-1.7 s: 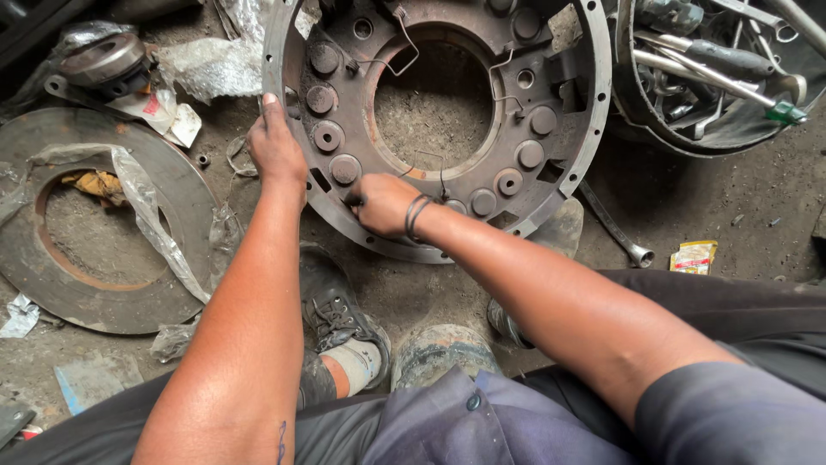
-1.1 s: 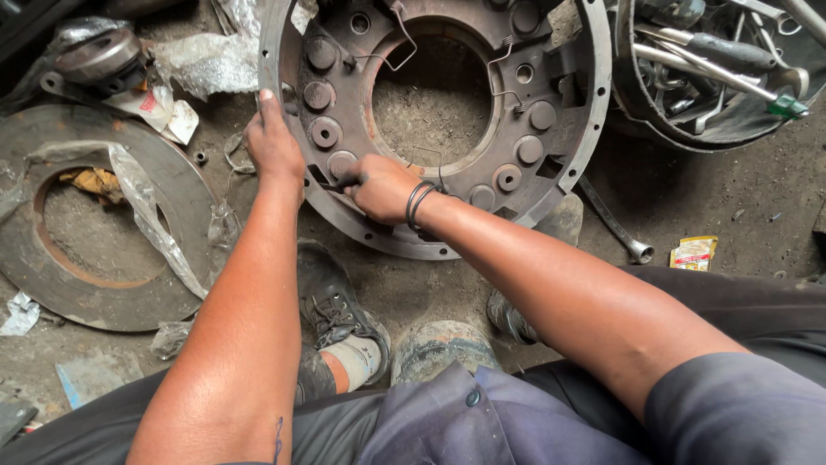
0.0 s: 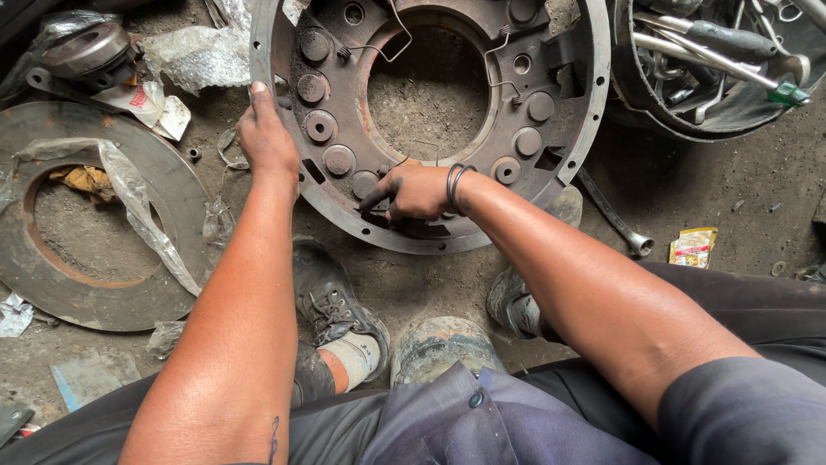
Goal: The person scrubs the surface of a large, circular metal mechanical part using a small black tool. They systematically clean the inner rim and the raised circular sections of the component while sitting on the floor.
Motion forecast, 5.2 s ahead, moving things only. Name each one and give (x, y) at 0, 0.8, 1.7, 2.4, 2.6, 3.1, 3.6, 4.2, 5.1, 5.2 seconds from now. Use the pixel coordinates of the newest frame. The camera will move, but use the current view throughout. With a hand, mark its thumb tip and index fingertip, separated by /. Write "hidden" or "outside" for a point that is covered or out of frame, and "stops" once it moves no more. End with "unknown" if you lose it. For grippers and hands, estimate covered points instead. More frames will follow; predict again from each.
small black scrubbing tool: (365, 208) (363, 209) (360, 207) (351, 196) (353, 197) (347, 195) (339, 187) (341, 182) (342, 190) (340, 182)
right hand: (384, 220)/(359, 209) (381, 211)/(379, 212) (376, 214)/(368, 211) (368, 204)/(349, 199) (365, 204)/(345, 197) (372, 202)/(346, 198) (360, 198)/(335, 190) (347, 195)/(333, 185) (356, 197)/(342, 189) (357, 194)/(341, 188)

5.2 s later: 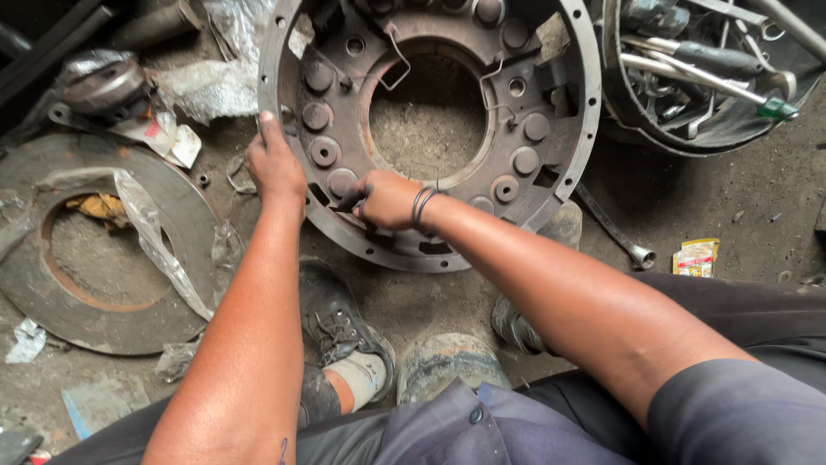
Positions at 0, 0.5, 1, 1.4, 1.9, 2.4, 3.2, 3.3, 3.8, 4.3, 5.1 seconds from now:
small black scrubbing tool: (345, 204) (342, 203) (342, 202) (349, 212) (350, 210) (340, 211) (344, 218) (343, 215) (386, 207) (374, 215) (359, 209)
right hand: (361, 215)/(346, 209) (349, 214)/(337, 205) (354, 214)/(338, 206) (357, 221)/(345, 213) (357, 220)/(343, 212) (356, 221)/(341, 213) (360, 231)/(346, 216) (361, 230)/(350, 217) (394, 222)/(390, 216) (388, 226)/(378, 220) (365, 223)/(362, 213)

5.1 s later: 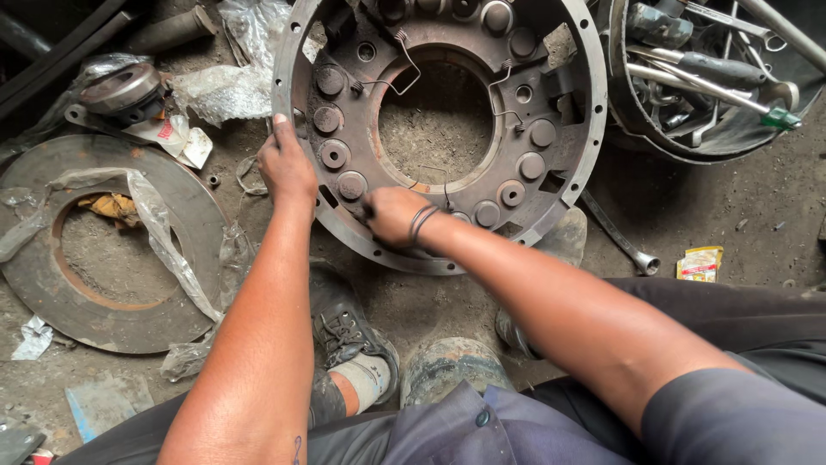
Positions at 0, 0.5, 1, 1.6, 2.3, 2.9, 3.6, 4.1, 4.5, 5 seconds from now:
small black scrubbing tool: (366, 211) (378, 218) (381, 215) (378, 210) (378, 211) (375, 212) (397, 221) (395, 224) (390, 225) (373, 214)
right hand: (372, 225)/(369, 215) (390, 224)/(381, 220) (394, 224)/(396, 220) (386, 211)/(385, 210) (386, 217)/(395, 217) (387, 215)/(389, 212) (395, 222)/(401, 219) (410, 227)/(407, 226) (406, 222)/(409, 220) (392, 220)/(390, 222)

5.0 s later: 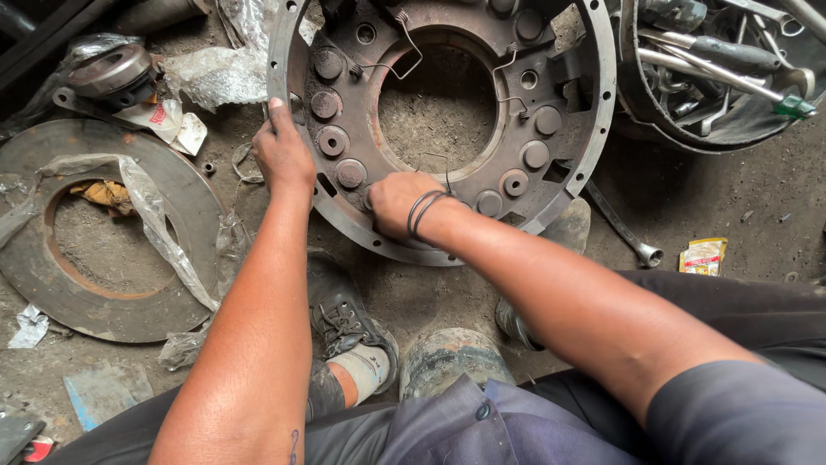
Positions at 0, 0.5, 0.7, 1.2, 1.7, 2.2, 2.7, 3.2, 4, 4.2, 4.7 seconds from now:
small black scrubbing tool: (368, 203) (360, 197) (341, 175) (319, 177) (308, 147) (309, 143) (319, 131) (306, 137) (314, 137) (314, 143) (306, 141)
left hand: (273, 98)/(301, 130) (276, 99)/(298, 124) (276, 98)/(299, 126) (273, 107)/(301, 125) (272, 110)/(297, 126) (267, 108)/(292, 123) (272, 108)/(293, 121) (271, 101)/(293, 118) (268, 104)/(288, 116) (269, 102)/(287, 109) (268, 107)/(292, 118)
right hand: (388, 209)/(386, 211) (376, 200)/(377, 199) (358, 181)/(360, 181) (339, 188)/(337, 182) (334, 169)/(334, 165) (315, 152)/(322, 150) (317, 137)/(322, 137) (320, 150)/(320, 147) (314, 147)/(325, 145) (318, 156)/(324, 154) (315, 149)/(320, 147)

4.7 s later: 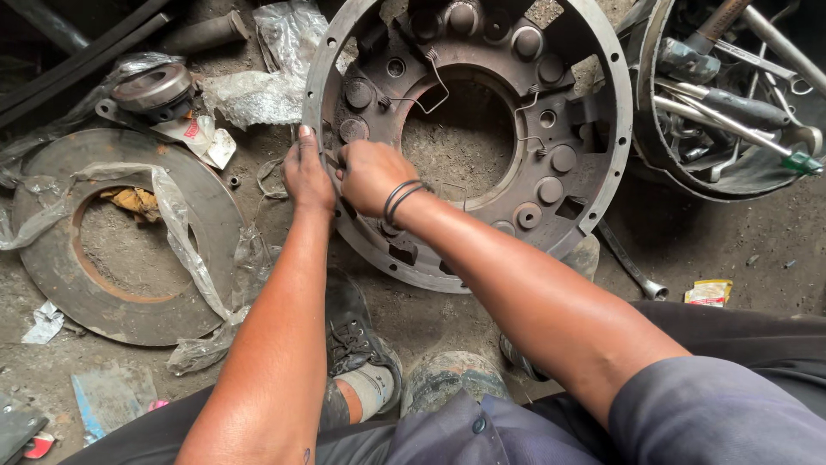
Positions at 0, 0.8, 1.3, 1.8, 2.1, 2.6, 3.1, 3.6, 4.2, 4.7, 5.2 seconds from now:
small black scrubbing tool: (337, 165) (348, 187) (355, 194) (352, 194) (348, 190) (341, 203) (352, 204) (351, 207) (353, 197) (347, 185) (351, 206)
right hand: (345, 174)/(348, 172) (357, 195)/(360, 195) (366, 202)/(364, 196) (361, 199)/(362, 196) (351, 203)/(360, 198) (358, 218)/(360, 215) (368, 215)/(365, 214) (371, 219)/(369, 217) (362, 202)/(359, 198) (364, 194)/(355, 186) (364, 215)/(358, 208)

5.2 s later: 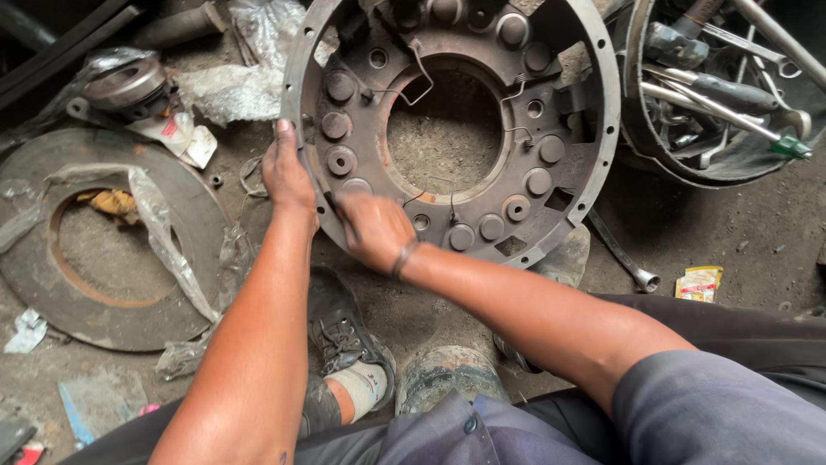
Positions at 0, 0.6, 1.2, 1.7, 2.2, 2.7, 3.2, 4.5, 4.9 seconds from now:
small black scrubbing tool: (336, 205) (332, 196) (335, 202) (340, 200) (333, 197) (353, 184) (357, 215) (412, 259) (445, 236)
left hand: (276, 124)/(301, 130) (280, 129)/(304, 137) (278, 122)/(303, 131) (278, 121)/(304, 132) (279, 120)/(305, 128) (278, 116)/(305, 129) (278, 117)/(304, 123) (281, 110)/(301, 127) (292, 108)/(303, 129)
right hand: (349, 214)/(343, 207) (343, 196)/(339, 191) (348, 206)/(344, 203) (354, 206)/(349, 201) (352, 206)/(349, 205) (364, 197)/(363, 194) (372, 225)/(376, 224) (431, 279)/(435, 275) (462, 250)/(459, 244)

